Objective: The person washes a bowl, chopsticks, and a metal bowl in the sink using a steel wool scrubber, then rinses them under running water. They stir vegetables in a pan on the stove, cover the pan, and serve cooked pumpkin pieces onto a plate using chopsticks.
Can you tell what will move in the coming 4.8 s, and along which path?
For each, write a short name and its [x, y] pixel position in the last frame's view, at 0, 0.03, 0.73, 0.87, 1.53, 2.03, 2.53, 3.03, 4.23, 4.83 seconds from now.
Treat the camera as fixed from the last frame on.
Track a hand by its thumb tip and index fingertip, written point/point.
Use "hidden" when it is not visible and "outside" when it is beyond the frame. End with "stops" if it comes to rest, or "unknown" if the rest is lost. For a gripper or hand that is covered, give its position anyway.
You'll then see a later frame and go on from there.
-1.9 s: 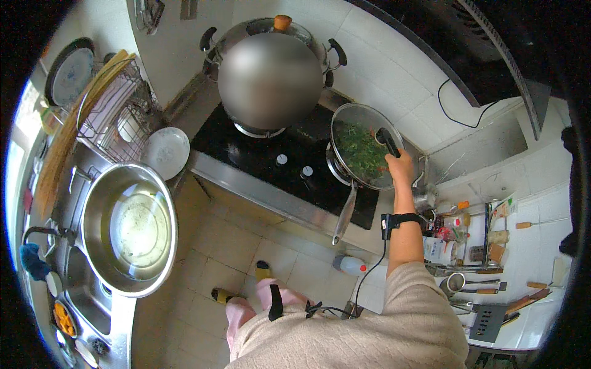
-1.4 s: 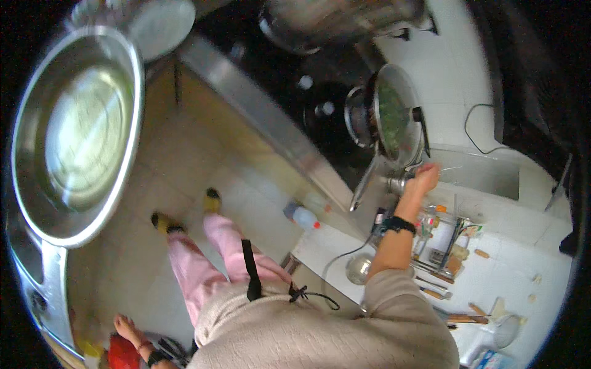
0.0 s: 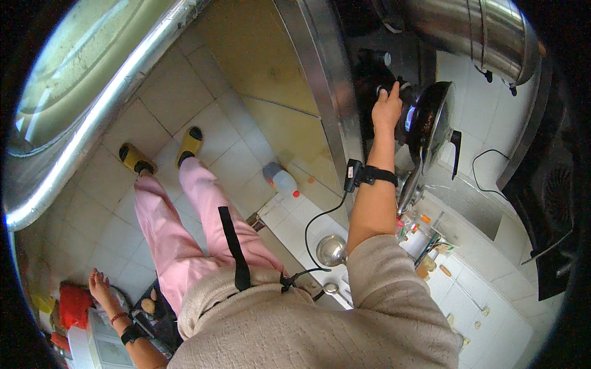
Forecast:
left hand: [95, 274]/[94, 268] [95, 274]/[94, 268] [92, 280]/[90, 274] [74, 291]/[72, 283] unknown
right hand: [382, 91]/[398, 83] [382, 90]/[398, 83] [397, 79]/[414, 75] [426, 64]/[433, 50] unknown

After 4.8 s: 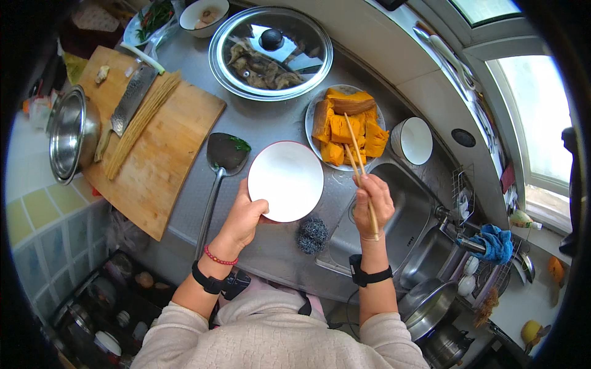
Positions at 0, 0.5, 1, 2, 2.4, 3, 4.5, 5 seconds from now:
pair of wooden chopsticks: [361, 175] [374, 204] [409, 211] [371, 186] [404, 176] [325, 229] [379, 164] [374, 153]
white bowl with red rim: [285, 181] [295, 183] [290, 183] [290, 192] [295, 194] [308, 191] [289, 184] [288, 180]
square pumpkin chunk: [344, 128] [325, 155] [293, 181] [291, 190] [296, 191] [314, 190] [297, 172] [293, 172]
pumpkin wedge with brown skin: [375, 140] [375, 140] [375, 140] [374, 137] [384, 130] [299, 183] [275, 194] [276, 191]
left hand: [266, 205]/[262, 174] [274, 208]/[275, 177] [272, 211]/[277, 182] [268, 218]/[270, 190] [274, 220]/[276, 192] [287, 218]/[287, 184] [265, 213]/[262, 173] [266, 207]/[264, 173]
right hand: [361, 186]/[364, 177] [400, 217]/[388, 206] [420, 223]/[418, 215] [359, 198]/[370, 186] [423, 182]/[413, 173] [320, 251]/[325, 234] [398, 161]/[388, 158] [397, 151]/[381, 149]

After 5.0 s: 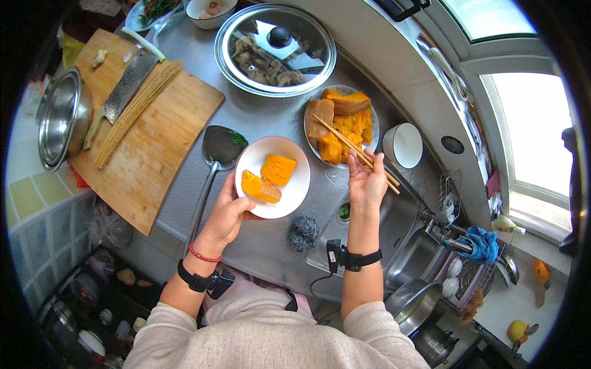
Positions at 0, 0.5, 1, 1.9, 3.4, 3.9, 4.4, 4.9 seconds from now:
pair of wooden chopsticks: [358, 155] [361, 213] [322, 236] [183, 347] outside outside outside outside
white bowl with red rim: [272, 177] [288, 177] [278, 205] [172, 342] outside outside outside [112, 364]
square pumpkin chunk: [278, 170] [296, 171] [290, 206] [177, 340] outside outside outside [112, 363]
pumpkin wedge with brown skin: [260, 187] [277, 188] [261, 216] [184, 344] outside outside outside [114, 368]
long pumpkin piece: [319, 119] [307, 149] [274, 194] [160, 334] outside outside outside [109, 363]
left hand: [250, 203]/[249, 170] [262, 205]/[266, 163] [246, 225]/[255, 182] [183, 362]/[171, 335] outside outside outside outside/[115, 367]
right hand: [381, 154]/[365, 150] [392, 230]/[372, 211] [319, 245]/[318, 233] [186, 351]/[186, 345] outside [124, 356]/[115, 353] [116, 352]/[112, 349] [112, 351]/[113, 348]

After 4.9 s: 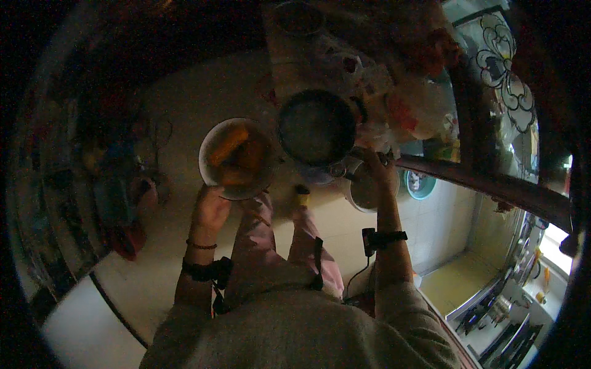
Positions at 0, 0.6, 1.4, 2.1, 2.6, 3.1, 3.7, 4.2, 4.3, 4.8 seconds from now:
pair of wooden chopsticks: [248, 212] [244, 193] [249, 174] [264, 176] [263, 174] [269, 172] [297, 167] [292, 170] [290, 170] [281, 182]
white bowl with red rim: [236, 159] [246, 145] [266, 145] [279, 144] [280, 143] [287, 141] [320, 132] [314, 133] [311, 132] [288, 141]
square pumpkin chunk: [251, 155] [261, 145] [278, 145] [290, 143] [290, 143] [296, 143] [307, 141] [319, 138] [321, 137] [303, 141]
pumpkin wedge with brown skin: [235, 176] [241, 162] [261, 159] [273, 157] [273, 157] [280, 155] [309, 148] [306, 147] [304, 147] [282, 156]
long pumpkin piece: [228, 145] [238, 131] [260, 134] [274, 131] [275, 131] [282, 129] [301, 122] [299, 123] [299, 122] [283, 127]
metal ladle with dark handle: [344, 148] [343, 144] [344, 143] [349, 149] [352, 149] [369, 156] [361, 162] [368, 156] [362, 168] [368, 155]
left hand: [215, 189]/[224, 174] [219, 165]/[228, 156] [247, 166]/[246, 161] [258, 163]/[258, 154] [258, 160]/[262, 147] [267, 156]/[269, 142] [292, 147]/[296, 143] [290, 152]/[293, 135] [288, 152]/[292, 134] [268, 161]/[272, 142]
right hand: [370, 151]/[366, 152] [361, 161]/[364, 156] [369, 171]/[363, 167] [383, 182]/[372, 176] [385, 184]/[377, 178] [413, 198]/[397, 185] [420, 218]/[406, 208] [403, 236]/[405, 218] [391, 247]/[398, 225] [394, 198]/[399, 188]

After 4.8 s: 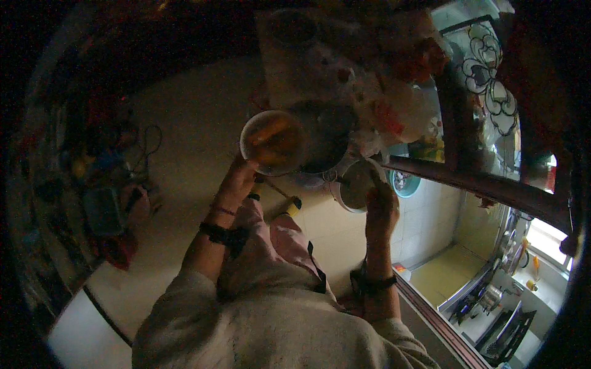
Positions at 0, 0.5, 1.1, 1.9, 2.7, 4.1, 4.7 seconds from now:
pair of wooden chopsticks: [268, 182] [253, 186] [255, 181] [273, 175] [265, 178] [267, 176] [281, 168]
white bowl with red rim: [273, 143] [259, 152] [263, 147] [295, 141] [274, 143] [274, 139] [296, 134]
square pumpkin chunk: [287, 143] [270, 151] [273, 148] hidden [286, 143] [285, 139] hidden
pumpkin wedge with brown skin: [268, 158] [256, 167] [259, 162] [289, 156] [269, 159] [267, 154] hidden
long pumpkin piece: [268, 130] [253, 141] [256, 137] [277, 135] [268, 132] [269, 128] [279, 128]
metal ladle with dark handle: [349, 153] [325, 159] [334, 152] [339, 159] [352, 148] [360, 153] [345, 153]
left hand: [255, 162]/[258, 144] [240, 175]/[242, 164] [245, 168]/[248, 157] [275, 162]/[277, 144] [255, 158]/[256, 152] [256, 157]/[257, 143] [278, 149]/[282, 134]
right hand: [376, 192]/[380, 183] [340, 171]/[339, 165] [370, 183]/[362, 176] [394, 207]/[382, 196] [383, 184]/[377, 172] [391, 192]/[386, 186] [394, 204]/[387, 192]

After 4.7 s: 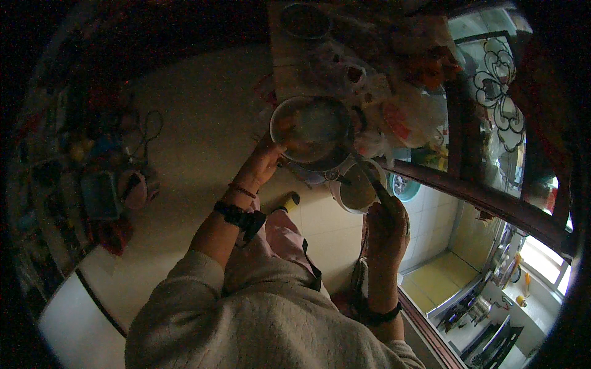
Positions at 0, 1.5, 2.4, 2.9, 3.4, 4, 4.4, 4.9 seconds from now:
pair of wooden chopsticks: [284, 164] [260, 177] [281, 170] [279, 166] [274, 169] [268, 172] [264, 171] [272, 169]
white bowl with red rim: [303, 130] [268, 139] [296, 136] [297, 132] [289, 134] [277, 136] [277, 136] [288, 135]
pumpkin wedge with brown skin: hidden [260, 156] [289, 152] [289, 148] [282, 150] [270, 151] [269, 152] [280, 151]
long pumpkin piece: [286, 123] [263, 127] [289, 122] [284, 123] [286, 122] [272, 123] [271, 123] [282, 124]
metal ladle with dark handle: [352, 154] [328, 150] [356, 163] [352, 159] [357, 151] [329, 157] [343, 150] [362, 153]
left hand: [283, 144]/[288, 129] [248, 157]/[250, 143] [277, 147]/[280, 133] [277, 147]/[278, 129] [271, 153]/[272, 138] [255, 154]/[260, 141] [257, 153]/[261, 138] [268, 152]/[270, 134]
right hand: [397, 210]/[391, 198] [340, 181]/[341, 175] [400, 214]/[394, 201] [383, 234]/[390, 214] [377, 187]/[382, 175] [329, 176]/[333, 168] [367, 189]/[364, 178] [417, 207]/[401, 197]

